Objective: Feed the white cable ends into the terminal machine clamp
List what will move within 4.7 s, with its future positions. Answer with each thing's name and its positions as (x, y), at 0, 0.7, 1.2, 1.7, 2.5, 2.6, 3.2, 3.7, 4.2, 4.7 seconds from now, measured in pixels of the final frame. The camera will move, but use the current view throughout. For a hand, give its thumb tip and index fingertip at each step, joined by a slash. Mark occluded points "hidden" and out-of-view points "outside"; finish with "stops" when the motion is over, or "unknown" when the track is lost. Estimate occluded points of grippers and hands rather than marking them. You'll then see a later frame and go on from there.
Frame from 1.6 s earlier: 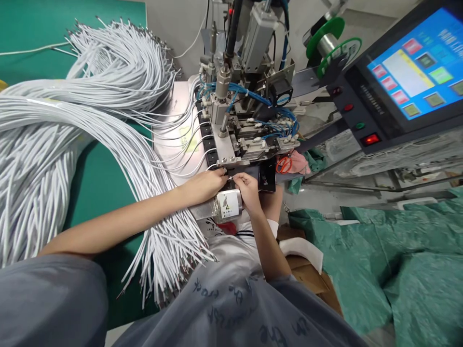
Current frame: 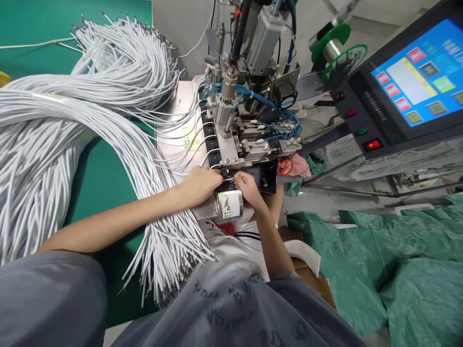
white cable: (227, 180) (214, 165) (216, 166) (211, 152) stops
white cable: hidden hidden (199, 224) (219, 208) (240, 185) (240, 185) (239, 185) (237, 185) stops
left hand: (211, 182)/(213, 186) (206, 167)/(204, 172) (221, 168)/(209, 176) (236, 188)/(225, 191) (236, 187)/(240, 189) (235, 186)/(239, 190) (236, 188)/(237, 191) (235, 187)/(237, 192) (231, 185)/(230, 189) (233, 186)/(230, 190)
right hand: (233, 174)/(237, 182) (197, 227)/(192, 217) (196, 226)/(189, 219) (218, 210)/(215, 212) (244, 184)/(242, 180) (245, 184)/(241, 181) (242, 183)/(237, 188) (240, 183)/(239, 187) (241, 182)/(242, 194) (241, 180)/(236, 190)

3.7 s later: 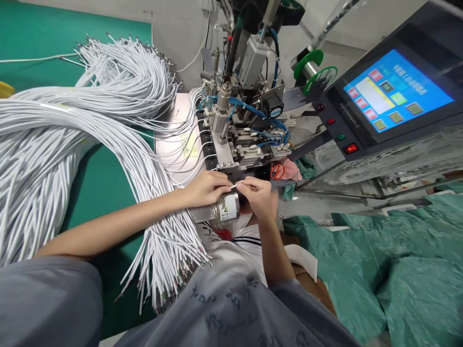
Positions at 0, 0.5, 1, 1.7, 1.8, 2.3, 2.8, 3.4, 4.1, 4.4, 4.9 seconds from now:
right hand: (236, 184)/(235, 188) (237, 183)/(238, 194) (237, 181)/(233, 191) (236, 179)/(232, 187) (236, 179)/(231, 184) (244, 185)/(242, 177) (239, 182)/(236, 180) (239, 184)/(235, 185) (235, 192)/(232, 193) (238, 189)/(235, 191) (238, 188)/(236, 192)

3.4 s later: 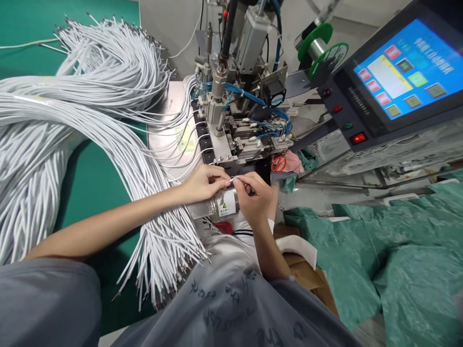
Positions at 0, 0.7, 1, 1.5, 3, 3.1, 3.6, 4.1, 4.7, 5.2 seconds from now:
right hand: (237, 179)/(233, 180) (234, 188)/(230, 189) (237, 185)/(234, 188) (236, 184)/(235, 188) (237, 181)/(234, 187) (236, 180)/(233, 186) (235, 181)/(232, 186) (234, 185)/(232, 188) (233, 182)/(231, 187) (235, 180)/(234, 172)

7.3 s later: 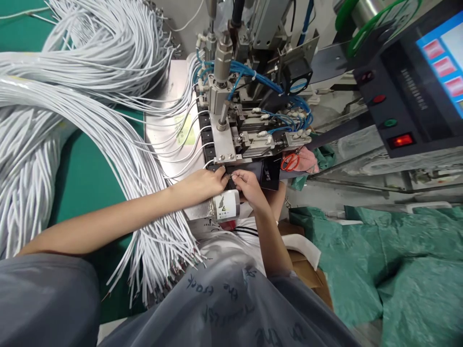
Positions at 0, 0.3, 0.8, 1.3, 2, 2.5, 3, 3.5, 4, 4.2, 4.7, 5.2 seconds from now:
white cable: (230, 174) (230, 173) (230, 175) (231, 174) (231, 176) (225, 177) (225, 177) (213, 161) (208, 144) stops
white cable: hidden hidden hidden hidden hidden hidden hidden hidden (212, 218) (236, 192) (232, 185) (232, 186)
left hand: (214, 181)/(225, 176) (215, 181)/(224, 177) (215, 180)/(224, 176) (214, 181)/(224, 177) (215, 181)/(225, 177) (202, 185)/(203, 190) (204, 186)/(204, 190) (200, 167)/(199, 172) (234, 207)/(237, 203) (233, 196)/(240, 192) (229, 186)/(234, 190) (227, 186)/(232, 190)
right hand: (232, 176)/(233, 180) (234, 173)/(232, 174) (234, 175)/(233, 178) (233, 174)/(233, 177) (232, 174)/(233, 177) (232, 174)/(236, 182) (234, 170)/(237, 180) (194, 226)/(191, 226) (207, 220)/(206, 227) (232, 197)/(234, 196) (236, 185)/(234, 181) (237, 185)/(234, 191)

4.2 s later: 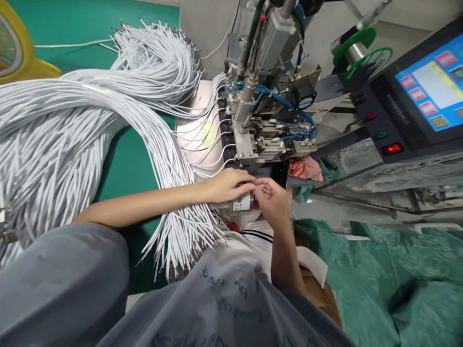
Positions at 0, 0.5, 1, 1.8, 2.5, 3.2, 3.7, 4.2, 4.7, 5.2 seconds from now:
white cable: (254, 183) (253, 176) (253, 177) (250, 176) (251, 174) (250, 176) (246, 172) (247, 171) (247, 172) (242, 172)
left hand: (253, 185)/(257, 184) (250, 177)/(253, 181) (248, 178)/(250, 182) (244, 177)/(245, 182) (247, 178)/(244, 183) (248, 180)/(246, 185) (234, 176)/(238, 177) (231, 177)/(241, 174) (232, 177)/(241, 173) (225, 177)/(224, 182)
right hand: (251, 187)/(252, 187) (256, 176)/(253, 174) (256, 176)/(252, 182) (254, 176)/(258, 190) (253, 173)/(251, 183) (254, 172)/(256, 187) (249, 173)/(248, 176) (248, 173)/(249, 176) (248, 170)/(247, 175) (247, 168)/(250, 177)

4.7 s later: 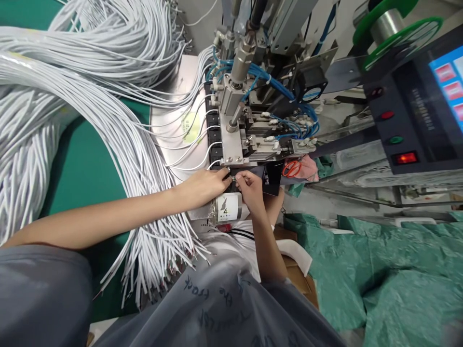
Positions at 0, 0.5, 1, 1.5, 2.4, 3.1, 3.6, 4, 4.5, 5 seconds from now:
white cable: (234, 178) (229, 179) (217, 163) (214, 145) stops
white cable: hidden hidden (197, 221) (201, 218) (240, 183) (237, 186) (238, 187) (236, 186) (234, 182) (234, 179)
left hand: (217, 183)/(229, 177) (209, 183)/(207, 189) (201, 165)/(205, 170) (236, 198)/(233, 197) (233, 185)/(239, 185) (231, 188)/(233, 192) (232, 190)/(233, 193) (222, 184)/(228, 187) (229, 189)/(226, 193) (222, 182)/(222, 185)
right hand: (237, 175)/(236, 179) (236, 172)/(239, 182) (197, 223)/(196, 217) (203, 220)/(202, 226) (241, 185)/(247, 180) (241, 185)/(237, 192) (242, 185)/(239, 195) (240, 185)/(242, 196) (238, 181)/(236, 191) (239, 178)/(237, 181)

